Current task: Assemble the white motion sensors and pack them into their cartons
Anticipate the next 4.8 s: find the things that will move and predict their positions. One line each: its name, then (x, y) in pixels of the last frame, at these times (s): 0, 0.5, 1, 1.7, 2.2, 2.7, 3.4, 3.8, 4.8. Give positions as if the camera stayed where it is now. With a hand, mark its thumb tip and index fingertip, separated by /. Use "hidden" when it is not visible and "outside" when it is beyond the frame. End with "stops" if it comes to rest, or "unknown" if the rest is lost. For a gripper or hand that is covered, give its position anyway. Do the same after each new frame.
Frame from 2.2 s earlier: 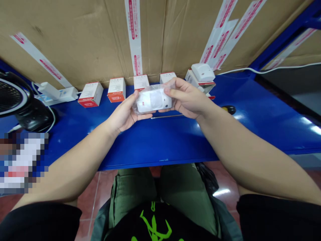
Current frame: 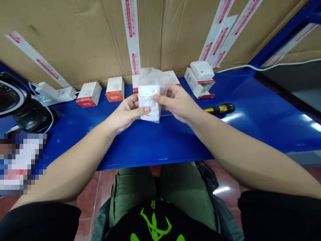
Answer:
white motion sensor in a clear plastic bag: (149, 101) (147, 98) (148, 98) (148, 112) (147, 107) (103, 69) (151, 106) (167, 116) (151, 102)
red and white carton: (172, 78) (172, 78) (172, 78) (172, 78) (170, 83) (155, 90) (140, 129) (136, 123) (138, 105)
left hand: (154, 111)/(151, 99) (153, 108)/(149, 96) (151, 104)/(148, 94) (152, 122)/(153, 98) (152, 118)/(149, 96) (99, 80)/(116, 77) (151, 121)/(149, 102) (133, 138)/(143, 108) (148, 120)/(142, 93)
right hand: (149, 98)/(153, 92) (145, 108)/(151, 101) (145, 104)/(157, 98) (161, 79)/(153, 92) (176, 90)/(172, 83) (168, 83)/(170, 83) (160, 108)/(148, 85) (167, 115)/(162, 106) (151, 110)/(150, 112)

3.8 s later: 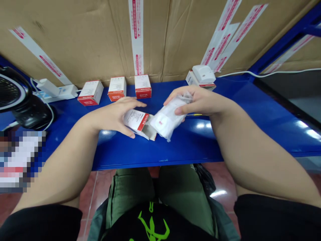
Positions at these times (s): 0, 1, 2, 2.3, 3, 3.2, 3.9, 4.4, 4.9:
white motion sensor in a clear plastic bag: (170, 117) (154, 103) hidden hidden hidden hidden hidden hidden hidden
red and white carton: (138, 123) (141, 106) (143, 106) (147, 114) (146, 107) (146, 109) (147, 109) (181, 84) (171, 90)
left hand: (134, 139)/(146, 109) (150, 121)/(146, 94) (151, 119)/(146, 96) (156, 128)/(154, 105) (154, 122)/(151, 95) (154, 123)/(151, 97) (155, 131)/(138, 101) (128, 98)/(123, 88) (125, 103)/(124, 95)
right hand: (170, 116)/(164, 107) (153, 111)/(152, 113) (157, 107)/(157, 97) (151, 106)/(155, 103) (159, 102)/(159, 92) (153, 115)/(153, 95) (151, 127)/(141, 110) (170, 92)/(182, 79) (174, 100)/(167, 91)

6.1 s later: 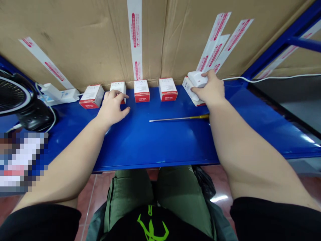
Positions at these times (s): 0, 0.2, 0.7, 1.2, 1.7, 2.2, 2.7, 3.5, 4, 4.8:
red and white carton: (194, 82) (194, 81) (139, 115) (132, 118) (130, 113) (119, 105) (106, 106) (112, 107) stops
white sensor front cover: (201, 68) (202, 65) (141, 106) (132, 109) (128, 102) (147, 121) (147, 118) (147, 118) (147, 115) (168, 98)
white sensor back housing: hidden hidden (145, 111) (135, 113) (129, 107) (147, 127) (147, 125) (147, 124) (146, 123) (141, 110)
yellow and black screwdriver: (201, 117) (201, 117) (201, 117) (173, 119) (185, 111) (214, 112) stops
left hand: (127, 108)/(127, 99) (128, 106)/(128, 99) (142, 118)/(140, 92) (138, 118)/(137, 104) (128, 112)/(127, 100) (149, 133)/(149, 117) (140, 129)/(142, 106) (142, 128)/(145, 109) (141, 129)/(143, 108) (135, 114)/(141, 110)

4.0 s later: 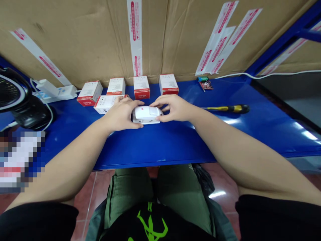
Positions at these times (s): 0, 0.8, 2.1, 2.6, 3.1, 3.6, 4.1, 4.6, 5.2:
white sensor front cover: (147, 112) (169, 94) (171, 107) stops
white sensor back housing: (146, 120) (140, 107) (149, 122) (150, 129) stops
red circuit board with green battery: (205, 83) (205, 83) (205, 83) (205, 83) (205, 82) (153, 106) (148, 111) (146, 109) (145, 109)
left hand: (141, 127)/(143, 105) (134, 111)/(141, 107) (144, 131)/(148, 117) (144, 140)/(152, 121) (143, 141)/(151, 118) (148, 112)/(154, 97) (152, 118)/(151, 103) (148, 125)/(148, 99) (148, 124)/(148, 101)
right hand: (156, 120)/(148, 109) (171, 101)/(168, 91) (204, 85)/(206, 81) unknown

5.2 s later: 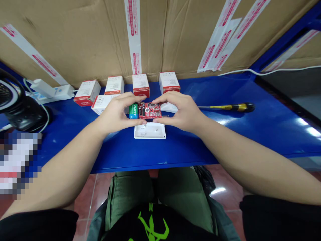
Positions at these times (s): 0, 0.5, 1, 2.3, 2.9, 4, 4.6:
white sensor back housing: (150, 131) (150, 131) (153, 117) (149, 114) (153, 110) (152, 111) (146, 106)
red circuit board with green battery: (145, 111) (138, 104) (137, 110) (149, 112) (153, 109) (152, 110) (146, 104)
left hand: (148, 126)/(148, 101) (141, 120)/(140, 97) (141, 122)/(139, 106) (151, 129)/(152, 105) (147, 122)/(147, 101) (145, 106)/(137, 104) (139, 106)/(138, 96)
right hand: (151, 122)/(150, 109) (159, 143)/(153, 112) (161, 126)/(155, 96) (152, 117)/(159, 103) (157, 113)/(165, 100) (156, 114)/(164, 101) (160, 103)/(166, 95)

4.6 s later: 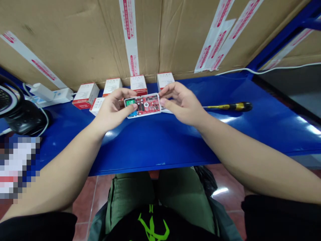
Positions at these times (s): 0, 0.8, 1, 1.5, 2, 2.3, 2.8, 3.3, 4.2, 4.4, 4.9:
white sensor front cover: (167, 110) (170, 101) (170, 100) (166, 105) (171, 103) stops
white sensor back housing: (143, 107) (149, 127) (149, 127) (148, 126) (147, 131) (147, 131) (148, 130) (148, 129) stops
red circuit board with green battery: (143, 106) (149, 125) (149, 125) (148, 124) (147, 129) (147, 129) (148, 128) (148, 127) (147, 125) stops
tiny screw: hidden (149, 112) (149, 112) (149, 112) (148, 111) (148, 108) (152, 125) (153, 125) hidden hidden hidden
left hand: (136, 107)/(135, 98) (144, 124)/(148, 120) (144, 123)/(146, 120) (144, 135)/(145, 127) (141, 139)/(142, 131) (144, 140)/(144, 127) (145, 138)/(147, 124) (145, 136)/(147, 122) (144, 133)/(145, 120) stops
right hand: (156, 104)/(163, 97) (172, 110)/(166, 99) (172, 108)/(166, 96) (168, 112)/(161, 104) (148, 111)/(146, 112) (150, 108)/(149, 111) (157, 127)/(156, 129) (157, 125)/(154, 129) (152, 123)/(154, 126) stops

